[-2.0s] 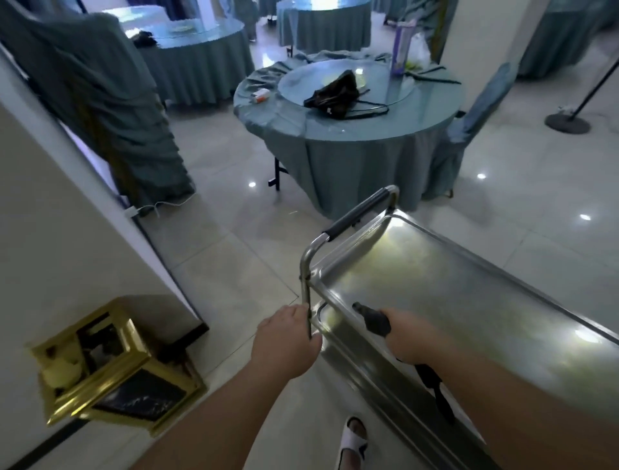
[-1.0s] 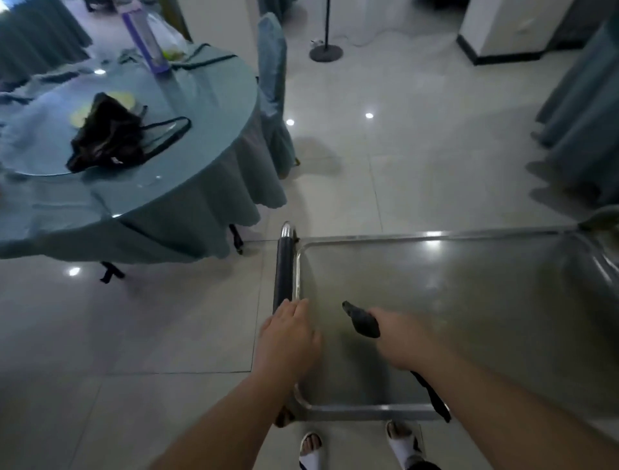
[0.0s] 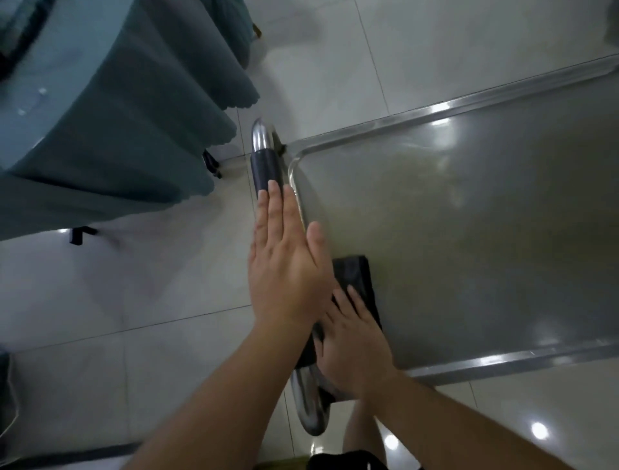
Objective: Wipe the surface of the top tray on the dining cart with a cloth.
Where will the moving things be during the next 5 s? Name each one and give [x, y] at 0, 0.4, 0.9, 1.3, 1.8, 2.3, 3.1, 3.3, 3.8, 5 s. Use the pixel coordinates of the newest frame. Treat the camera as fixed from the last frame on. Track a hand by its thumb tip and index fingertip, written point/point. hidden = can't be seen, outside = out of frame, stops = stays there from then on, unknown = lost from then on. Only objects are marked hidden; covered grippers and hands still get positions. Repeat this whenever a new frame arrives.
dark cleaning cloth: [350, 288] [314, 157] [376, 341] [366, 203] [384, 219] [430, 247] [473, 310] [478, 282] [473, 125] [542, 127]
left hand: [309, 223]/[283, 187] [308, 225]/[284, 186] [316, 222]/[284, 186] [314, 222]/[283, 184] [326, 225]/[299, 184] [325, 226]/[301, 186] [326, 220]/[299, 186] [326, 219]/[299, 187] [327, 219]/[297, 185] [323, 223]/[294, 190]
right hand: [311, 325]/[309, 289] [284, 191]/[287, 154] [362, 383]/[353, 340] [346, 235]/[344, 201] [361, 250]/[359, 213] [417, 280]/[408, 244] [464, 352]/[449, 306] [471, 320]/[455, 279] [445, 150]/[443, 117] [511, 144]/[505, 114]

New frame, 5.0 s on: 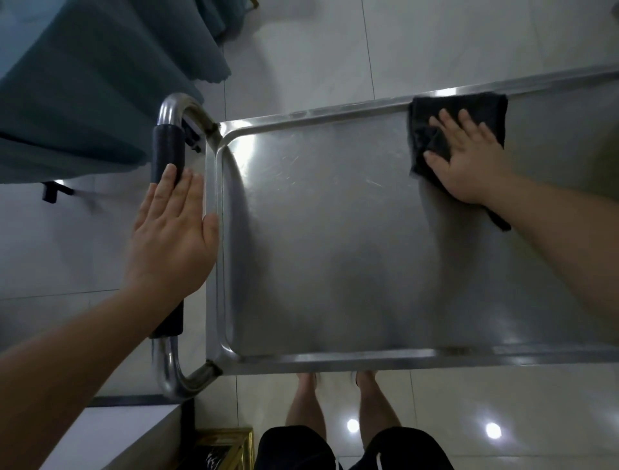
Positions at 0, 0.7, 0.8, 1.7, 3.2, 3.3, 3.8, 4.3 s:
dark cleaning cloth: [458, 138] [299, 323] [248, 328] [259, 283] [457, 138] [443, 145] [234, 197] [437, 112]
right hand: [425, 151]/[432, 120] [271, 358]/[278, 311] [227, 366]/[228, 321] [225, 306]/[240, 264] [416, 150]/[443, 124] [400, 142]/[439, 127] [219, 248]/[208, 214] [394, 106]/[430, 89]

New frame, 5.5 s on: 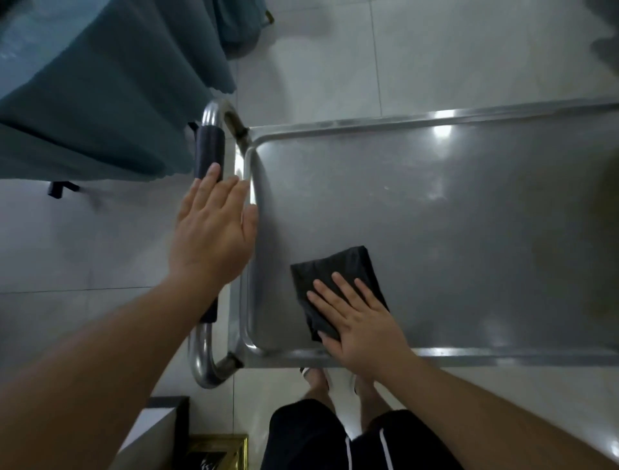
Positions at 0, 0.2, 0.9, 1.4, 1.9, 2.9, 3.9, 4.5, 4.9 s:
dark cleaning cloth: [339, 289] [370, 303] [421, 298] [610, 287] outside outside outside [609, 112] [523, 120]
left hand: [248, 200]/[242, 178] [257, 205]/[249, 182] [360, 237]/[350, 207] [457, 231]/[439, 202] [413, 227]/[390, 203] [413, 230]/[388, 204] [408, 233]/[386, 205] stops
right hand: [322, 332]/[316, 290] [353, 345]/[348, 302] [385, 319]/[387, 280] [564, 302]/[565, 263] outside outside [594, 139]/outside [567, 127]/[575, 90] [487, 114]/[500, 90]

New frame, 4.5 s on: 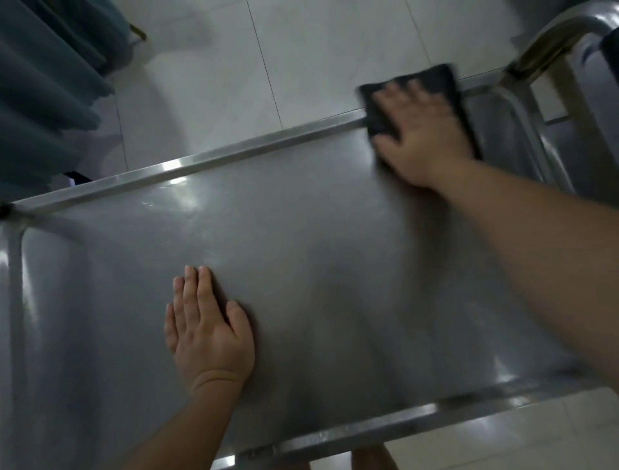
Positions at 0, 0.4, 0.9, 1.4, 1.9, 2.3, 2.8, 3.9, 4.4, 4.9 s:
dark cleaning cloth: [418, 114] [334, 136] [317, 132] [489, 101] [556, 258] [524, 357] [306, 395] [514, 181] [497, 210] [435, 203]
left hand: [227, 303]/[196, 271] [228, 305]/[197, 272] [229, 304]/[198, 271] [229, 305]/[198, 270] [229, 304]/[197, 270] [229, 303]/[196, 271] [228, 301]/[196, 267] [235, 295]/[195, 271] stops
right hand: [379, 138]/[383, 92] [288, 138]/[304, 105] [274, 149]/[273, 116] [450, 120]/[462, 77] [512, 269]/[529, 223] [474, 367]/[501, 318] [273, 446]/[268, 386] [471, 208]/[474, 161] [459, 233]/[464, 186] [402, 235]/[397, 189]

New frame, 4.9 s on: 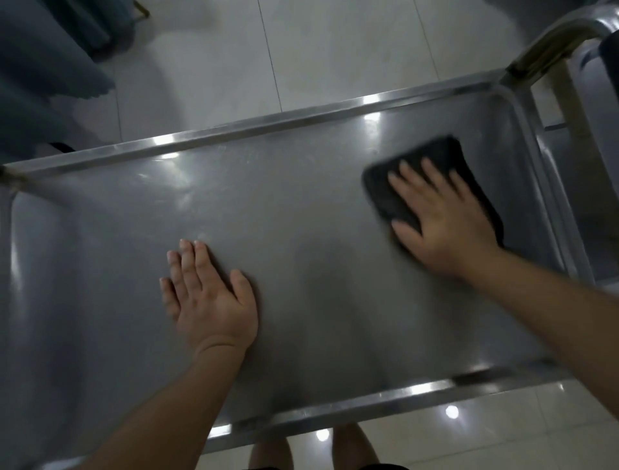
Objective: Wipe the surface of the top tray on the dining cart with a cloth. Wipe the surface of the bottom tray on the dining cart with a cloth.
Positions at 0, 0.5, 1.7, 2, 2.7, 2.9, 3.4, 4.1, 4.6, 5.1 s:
dark cleaning cloth: [430, 194] [421, 286] [354, 371] [325, 278] [283, 318] [290, 381] [285, 420] outside outside outside
left hand: [230, 273]/[191, 246] [230, 273]/[191, 246] [227, 273]/[191, 245] [220, 270]/[189, 241] [199, 288]/[193, 247] [197, 291]/[191, 245] [178, 346]/[177, 293] outside outside outside
right hand: [397, 223]/[394, 179] [384, 310]/[391, 260] [320, 412]/[322, 351] [291, 302]/[298, 253] [247, 365]/[251, 299] [250, 462]/[252, 371] [280, 458]/[247, 410] outside outside outside/[170, 467]

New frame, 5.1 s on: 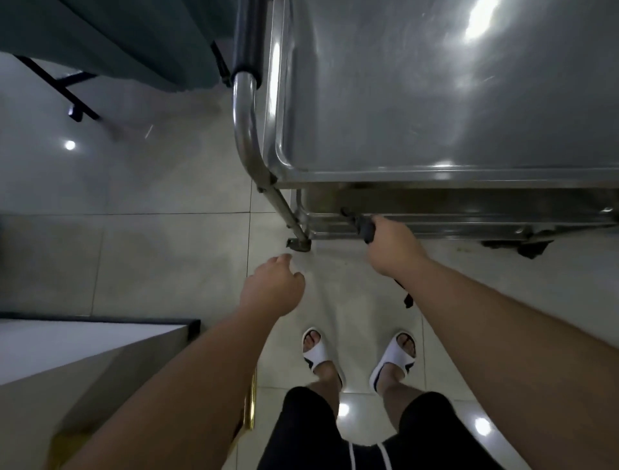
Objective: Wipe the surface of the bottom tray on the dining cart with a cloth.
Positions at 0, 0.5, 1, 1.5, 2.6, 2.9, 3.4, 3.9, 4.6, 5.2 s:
dark cleaning cloth: [366, 229] [341, 181] [316, 203] [399, 204] [317, 152] [314, 176] [343, 210] [401, 212] [501, 218] [482, 219]
left hand: [296, 272]/[288, 253] [300, 219]/[286, 212] [291, 199]/[290, 208] [289, 203]/[287, 211] [290, 204]/[287, 211] [292, 203]/[290, 211] [289, 203]/[287, 212] [347, 229]/[337, 216] [451, 226]/[441, 198] [449, 235]/[440, 199]
right hand: [372, 241]/[367, 229] [345, 187]/[340, 182] [300, 201]/[298, 198] [381, 205]/[392, 182] [296, 153]/[303, 132] [291, 179]/[291, 157] [323, 226]/[321, 202] [378, 225]/[379, 199] [488, 218]/[488, 196] [464, 224]/[465, 204]

